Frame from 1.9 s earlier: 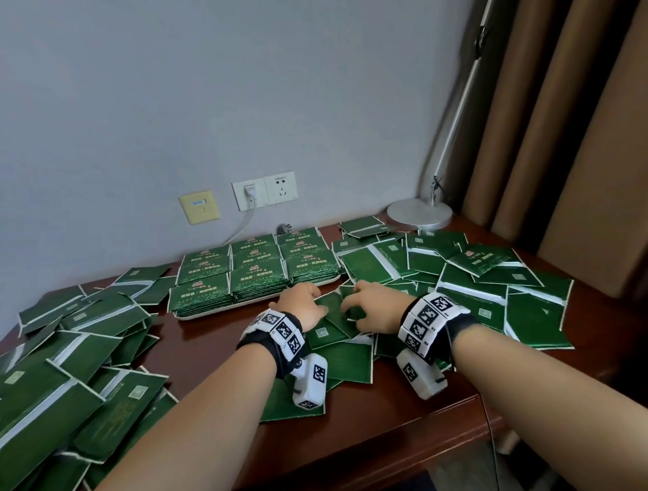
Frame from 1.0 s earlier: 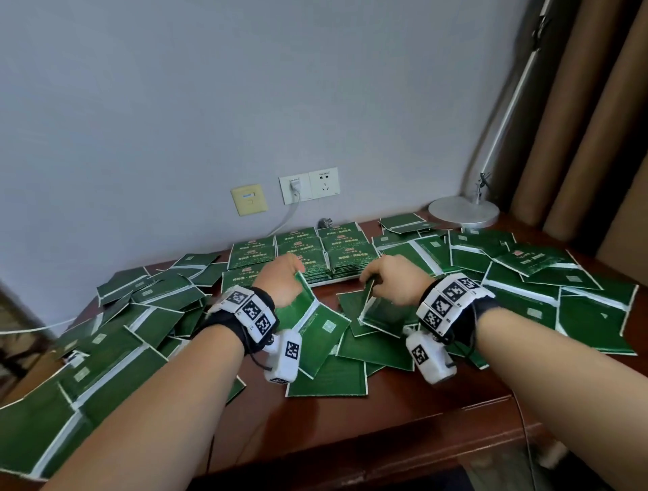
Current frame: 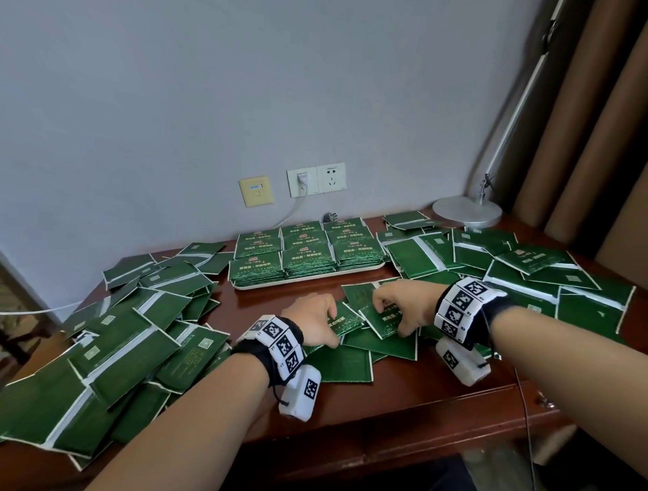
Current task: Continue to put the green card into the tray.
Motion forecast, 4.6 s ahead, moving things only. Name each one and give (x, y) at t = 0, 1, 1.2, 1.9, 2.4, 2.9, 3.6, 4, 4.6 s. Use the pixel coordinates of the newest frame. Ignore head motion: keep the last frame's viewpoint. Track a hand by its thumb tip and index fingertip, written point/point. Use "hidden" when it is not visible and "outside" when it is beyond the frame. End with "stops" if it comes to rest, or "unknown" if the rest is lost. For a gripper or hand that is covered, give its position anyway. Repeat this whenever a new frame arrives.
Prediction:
green card: (342, 322) (301, 222) (303, 219) (310, 225) (300, 226) stops
green card: (383, 320) (344, 217) (336, 217) (332, 225) (341, 222) stops
green card: hidden (381, 304) (381, 304) (381, 304) (381, 304) (381, 304) (381, 304) (383, 301) (296, 322)
green card: hidden hidden hidden hidden hidden (383, 335) (383, 335) (383, 335) (363, 324)
left hand: (336, 345)/(334, 319) (295, 237)/(298, 223) (295, 233)/(300, 221) (299, 230)/(310, 226) (299, 220)/(306, 216) (338, 248)/(346, 240) (366, 300)/(359, 287) (374, 298)/(374, 288) (277, 302)/(286, 282)
right hand: (401, 334)/(380, 310) (349, 224)/(344, 215) (341, 220)/(335, 213) (334, 223)/(332, 223) (340, 212)/(335, 209) (380, 244)/(374, 234) (409, 313)/(400, 302) (407, 313)/(398, 304) (368, 356)/(363, 331)

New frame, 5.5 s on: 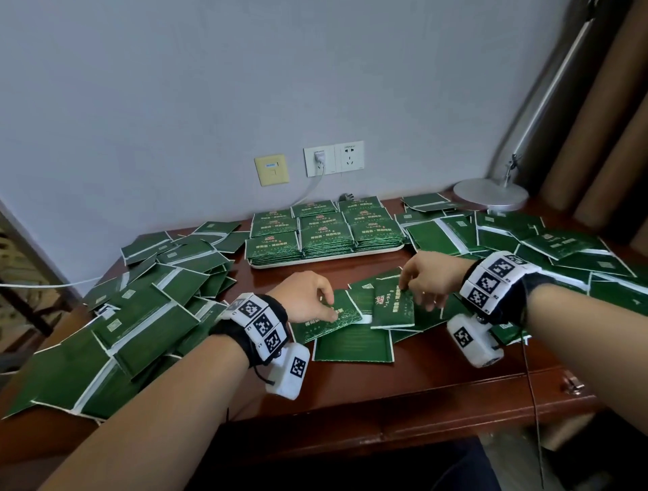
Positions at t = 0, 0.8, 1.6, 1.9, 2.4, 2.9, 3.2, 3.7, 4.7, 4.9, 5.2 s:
green card: (329, 316) (338, 310) (317, 219) (320, 212) (327, 221) (318, 219) stops
green card: (393, 304) (382, 306) (368, 219) (367, 206) (358, 214) (364, 214) stops
green card: (353, 339) (353, 339) (353, 339) (353, 339) (353, 339) (353, 339) (353, 339) (354, 328) (329, 326) (335, 324) (334, 324)
green card: (423, 320) (423, 320) (423, 320) (423, 320) (423, 320) (423, 320) (423, 320) (403, 310) (389, 306) (389, 306) (381, 307)
left hand: (340, 316)/(332, 305) (337, 332)/(327, 308) (311, 230)/(308, 215) (315, 221)/(317, 207) (325, 220)/(327, 211) (338, 219)/(339, 225) (353, 284)/(351, 274) (349, 316)/(348, 280) (351, 325)/(331, 316) (334, 352)/(328, 321) (330, 348)/(325, 322)
right hand: (416, 288)/(403, 291) (391, 318)/(388, 292) (381, 238)/(379, 217) (378, 218)/(374, 202) (367, 220)/(362, 211) (374, 225)/(371, 223) (387, 273)/(377, 265) (391, 297)/(370, 269) (380, 306)/(379, 286) (387, 317)/(379, 291) (392, 329)/(379, 301)

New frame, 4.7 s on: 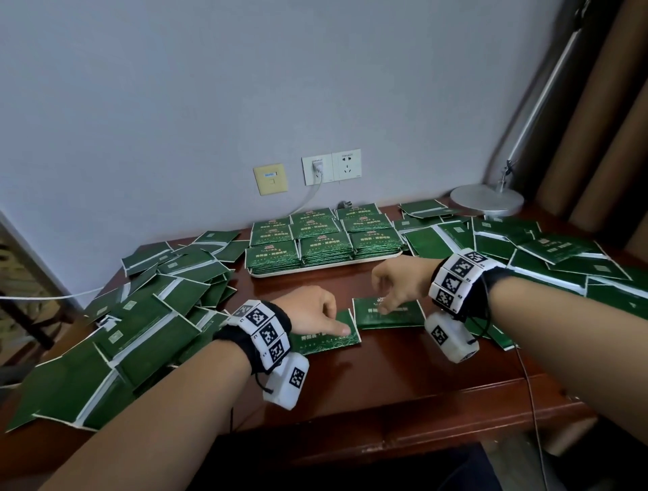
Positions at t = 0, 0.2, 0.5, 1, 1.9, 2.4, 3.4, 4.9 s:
green card: (329, 334) (335, 331) (334, 331) (326, 309) (332, 242) (333, 244) (321, 242) (321, 242)
green card: (389, 313) (388, 313) (381, 313) (376, 308) (367, 241) (370, 242) (365, 237) (365, 237)
left hand: (351, 333)/(331, 324) (334, 359)/(328, 329) (330, 356)/(325, 330) (314, 331)/(314, 308) (325, 253)/(327, 237) (333, 234)/(324, 229) (268, 255)/(269, 241) (138, 344)/(130, 309)
right hand: (379, 313)/(378, 293) (387, 324)/(378, 298) (392, 336)/(379, 308) (388, 332)/(372, 296) (378, 247)/(362, 230) (360, 236)/(361, 225) (317, 247)/(313, 224) (178, 293)/(187, 278)

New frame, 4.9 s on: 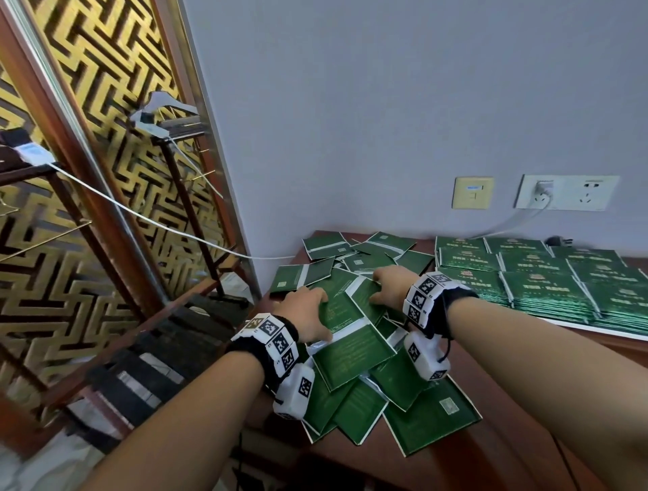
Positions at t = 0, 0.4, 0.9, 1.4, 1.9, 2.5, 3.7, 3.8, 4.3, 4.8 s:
green card: (346, 339) (353, 339) (395, 354) (407, 382) (411, 376) (421, 381) (475, 241) (474, 239) (467, 241) (472, 242)
green card: (369, 297) (385, 302) (464, 359) (471, 376) (475, 371) (502, 397) (552, 241) (542, 238) (508, 237) (509, 242)
left hand: (332, 338)/(326, 299) (340, 338)/(334, 295) (376, 327)/(391, 318) (431, 399)/(412, 369) (408, 422)/(405, 367) (406, 416)/(407, 373) (462, 256)/(465, 237) (463, 252)/(467, 236) (451, 247)/(461, 238) (463, 241)/(471, 237)
right hand: (370, 298)/(377, 283) (397, 302)/(404, 291) (508, 356)/(519, 359) (481, 352)/(459, 329) (479, 349)/(466, 338) (521, 427)/(503, 384) (566, 262)/(561, 239) (556, 257)/(551, 237) (525, 249)/(515, 235) (516, 245)/(513, 236)

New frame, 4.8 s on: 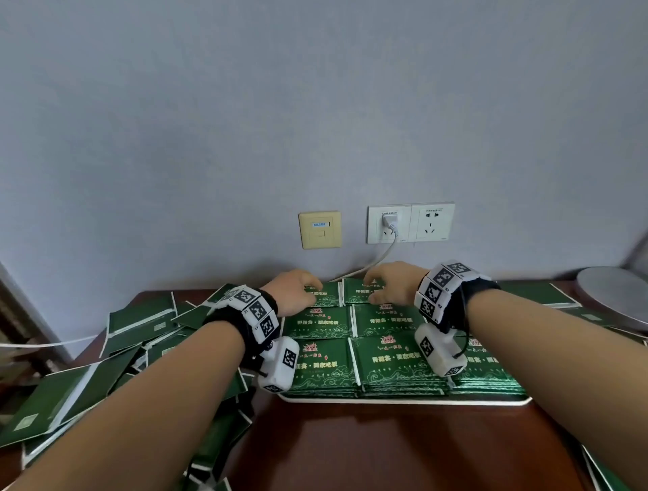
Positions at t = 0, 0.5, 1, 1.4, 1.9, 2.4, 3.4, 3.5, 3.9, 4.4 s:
green card: (361, 291) (369, 289) (376, 287) stops
green card: hidden hidden (118, 457) (118, 457) (118, 457) (107, 463) outside outside outside outside
green card: hidden hidden (169, 392) (169, 392) (163, 399) (186, 424) outside outside outside outside
left hand: (310, 298)/(321, 289) (250, 336)/(259, 327) outside outside (61, 444)/(80, 390) (99, 415)/(110, 390) outside outside outside outside
right hand: (366, 297)/(366, 282) (328, 345)/(321, 318) outside (150, 456)/(153, 409) (133, 452)/(143, 392) (174, 419)/(174, 366) outside/(177, 477) outside/(172, 490) outside outside/(207, 486)

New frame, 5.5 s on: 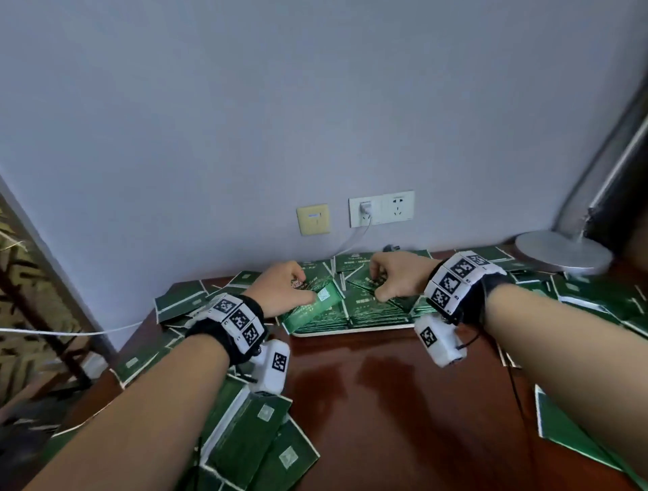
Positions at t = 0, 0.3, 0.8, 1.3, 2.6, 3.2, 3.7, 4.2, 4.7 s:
green card: (312, 306) (355, 286) (373, 270) (376, 272) (361, 279) stops
green card: (373, 281) (410, 255) (404, 254) (401, 256) (405, 263) stops
green card: hidden hidden hidden hidden (181, 388) (176, 385) (187, 382) (214, 408) (234, 393)
green card: (241, 430) (241, 430) (241, 430) (241, 430) (241, 430) (237, 426) (301, 379) (323, 400) (308, 403)
left hand: (317, 297)/(305, 281) (361, 277)/(352, 263) (374, 276)/(372, 261) (381, 280)/(378, 274) (176, 417)/(177, 383) (168, 395)/(158, 392) (165, 392)/(159, 372) (210, 390)/(211, 391) (235, 426)/(219, 397)
right hand: (378, 298)/(373, 280) (423, 272)/(416, 258) (420, 264)/(405, 253) (405, 259)/(402, 253) (235, 395)/(243, 369) (237, 397)/(241, 367) (317, 365)/(308, 332) (367, 373)/(335, 383) (327, 428)/(314, 389)

